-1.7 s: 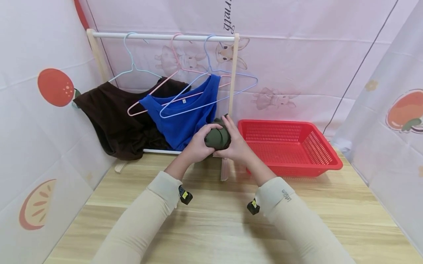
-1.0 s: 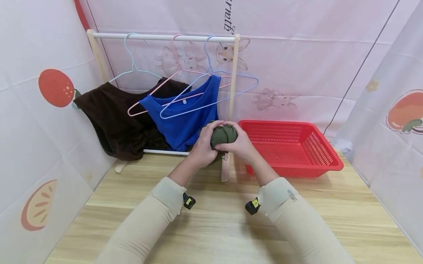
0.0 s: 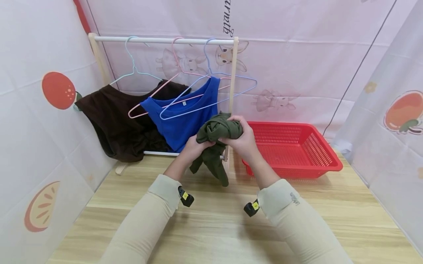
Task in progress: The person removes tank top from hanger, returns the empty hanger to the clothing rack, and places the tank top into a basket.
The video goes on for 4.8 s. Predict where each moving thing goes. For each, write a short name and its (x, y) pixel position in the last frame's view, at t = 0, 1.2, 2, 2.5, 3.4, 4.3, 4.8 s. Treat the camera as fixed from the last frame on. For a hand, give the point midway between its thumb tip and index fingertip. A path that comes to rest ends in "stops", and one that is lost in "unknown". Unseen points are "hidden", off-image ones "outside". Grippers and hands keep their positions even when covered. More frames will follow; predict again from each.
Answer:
olive green tank top: (217, 138) (214, 135) (220, 136) (227, 138) (247, 131) (260, 137) (258, 141)
left hand: (211, 137) (204, 125) (214, 130) (222, 133) (240, 122) (251, 145) (251, 150)
right hand: (220, 128) (208, 144) (219, 130) (224, 133) (246, 124) (260, 129) (256, 136)

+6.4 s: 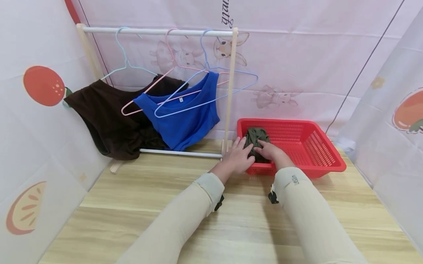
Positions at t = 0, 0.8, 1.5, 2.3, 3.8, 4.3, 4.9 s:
right hand: (253, 144) (252, 143) (253, 136) (247, 115) (223, 98) stops

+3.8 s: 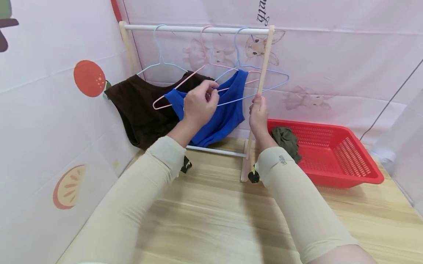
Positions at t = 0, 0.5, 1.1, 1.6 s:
left hand: (214, 89) (200, 66) (204, 61) (205, 64)

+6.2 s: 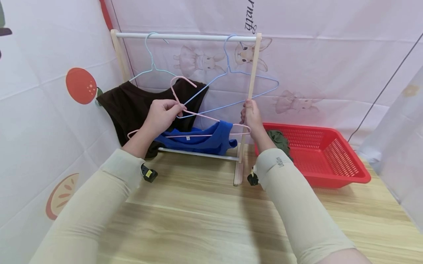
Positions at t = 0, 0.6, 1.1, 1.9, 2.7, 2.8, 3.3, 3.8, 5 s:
blue tank top: (200, 141) (203, 136) (207, 135) (210, 136) (211, 138) (211, 138) (217, 135) (220, 135) (225, 137)
pink hanger: (187, 124) (192, 115) (198, 111) (202, 112) (201, 116) (201, 116) (201, 116) (203, 116) (208, 116)
left hand: (180, 110) (187, 98) (193, 94) (200, 94) (199, 97) (198, 98) (194, 97) (197, 96) (202, 96)
right hand: (242, 103) (241, 103) (251, 109) (239, 109) (242, 118) (243, 119) (256, 112) (263, 107) (272, 108)

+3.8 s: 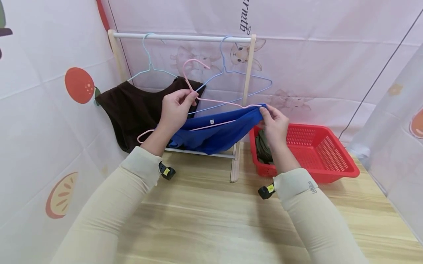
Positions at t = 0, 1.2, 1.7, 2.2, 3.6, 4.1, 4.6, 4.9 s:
blue tank top: (217, 133) (222, 135) (224, 135) (225, 134) (214, 142) (208, 140) (214, 142) (215, 143)
pink hanger: (201, 114) (206, 115) (208, 114) (206, 117) (216, 113) (218, 112) (222, 108) (222, 109)
left hand: (195, 95) (199, 96) (201, 95) (199, 97) (207, 95) (208, 94) (205, 91) (204, 93)
right hand: (258, 106) (266, 107) (270, 109) (276, 108) (221, 130) (211, 135) (216, 135) (219, 130)

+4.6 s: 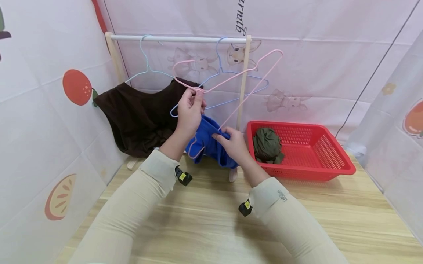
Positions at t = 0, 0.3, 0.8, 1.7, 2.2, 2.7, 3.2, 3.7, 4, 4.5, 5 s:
blue tank top: (210, 142) (211, 143) (211, 141) (211, 145) (211, 150) (210, 155) stops
pink hanger: (217, 108) (218, 109) (219, 108) (221, 103) (222, 100) (221, 97) (220, 90) (202, 89) (183, 93) (161, 90) (158, 93)
left hand: (201, 92) (200, 93) (201, 96) (201, 93) (202, 91) (202, 88) (197, 83) (183, 80) (169, 76) (145, 71) (145, 74)
right hand: (213, 135) (215, 130) (220, 129) (218, 132) (214, 137) (212, 145) (212, 150) (215, 149) stops

